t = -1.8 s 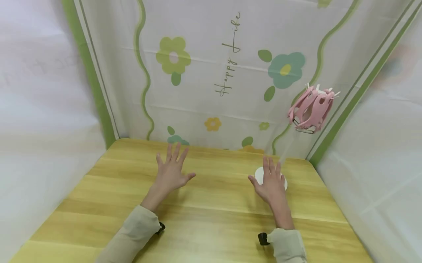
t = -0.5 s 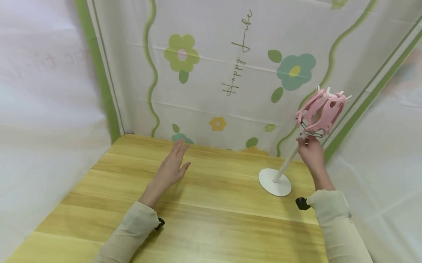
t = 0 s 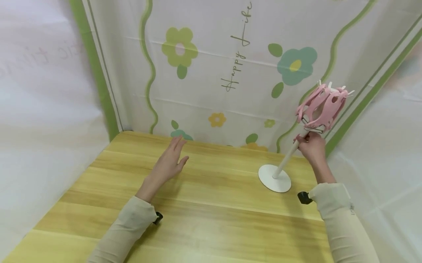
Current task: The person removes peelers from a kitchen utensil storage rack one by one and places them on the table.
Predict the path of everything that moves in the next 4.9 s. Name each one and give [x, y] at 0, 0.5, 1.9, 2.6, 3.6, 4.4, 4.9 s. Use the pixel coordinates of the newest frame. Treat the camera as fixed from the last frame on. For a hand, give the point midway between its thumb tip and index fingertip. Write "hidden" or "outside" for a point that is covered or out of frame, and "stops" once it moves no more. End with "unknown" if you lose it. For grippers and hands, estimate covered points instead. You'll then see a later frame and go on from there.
white utensil rack: [296, 144] [292, 145] [269, 147] stops
left hand: [186, 150] [189, 152] [201, 147] [212, 147] [288, 113] [294, 110] [293, 111]
right hand: [300, 137] [297, 138] [273, 139] [270, 135] stops

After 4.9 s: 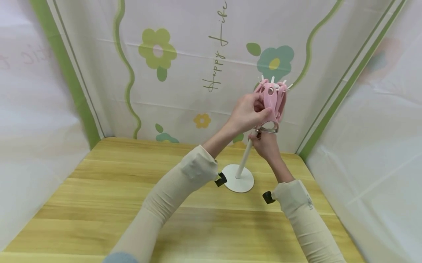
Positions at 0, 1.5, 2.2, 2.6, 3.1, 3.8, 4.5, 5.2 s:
pink peeler: [269, 108] [245, 131] [240, 147] [236, 158] [231, 175] [228, 190] [225, 200] [223, 206]
left hand: [272, 109] [248, 131] [241, 148] [237, 158] [232, 175] [230, 190] [227, 199] [225, 206]

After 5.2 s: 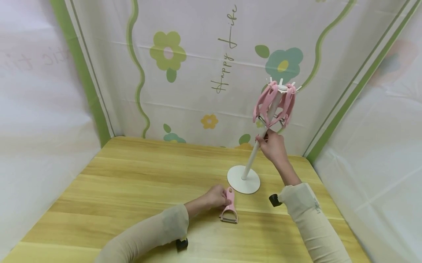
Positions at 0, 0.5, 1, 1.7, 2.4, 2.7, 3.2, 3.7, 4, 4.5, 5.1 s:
left hand: [230, 207] [230, 207] [229, 209] [227, 206] [236, 171] [240, 156] [245, 136] [254, 122] [260, 115] [266, 105] [269, 103]

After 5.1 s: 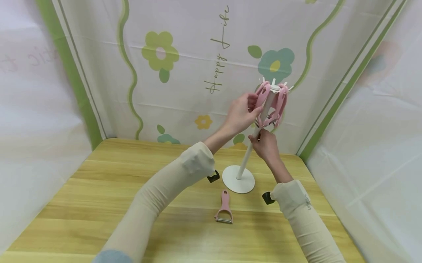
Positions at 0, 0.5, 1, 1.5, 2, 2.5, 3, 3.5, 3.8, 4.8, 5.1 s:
pink peeler: [260, 106] [261, 106] [258, 104] [255, 106] [252, 112] [244, 121] [238, 128] [233, 137] [232, 141] [226, 155] [222, 158]
left hand: [262, 102] [262, 101] [260, 98] [257, 104] [255, 110] [248, 120] [241, 128] [236, 134] [235, 138] [227, 153] [224, 157]

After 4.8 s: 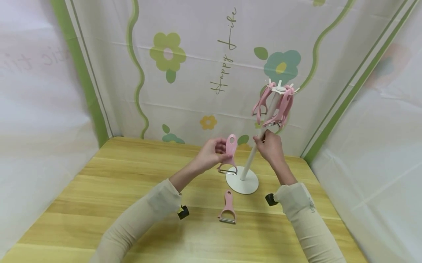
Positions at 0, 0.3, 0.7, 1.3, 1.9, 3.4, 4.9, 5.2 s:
pink peeler: [230, 155] [227, 158] [222, 165] [218, 179] [214, 192] [213, 206] stops
left hand: [232, 153] [228, 157] [223, 164] [220, 177] [216, 188] [213, 199] [217, 179] [227, 166]

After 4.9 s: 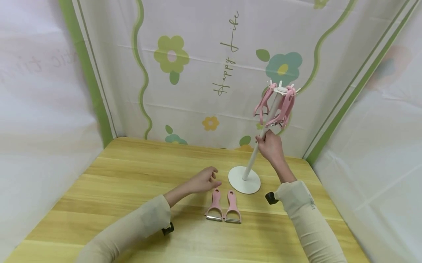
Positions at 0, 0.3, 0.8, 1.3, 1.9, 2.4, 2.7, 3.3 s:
left hand: [220, 178] [229, 166] [246, 144] [264, 109] [272, 103] [270, 101] [269, 98] [266, 99]

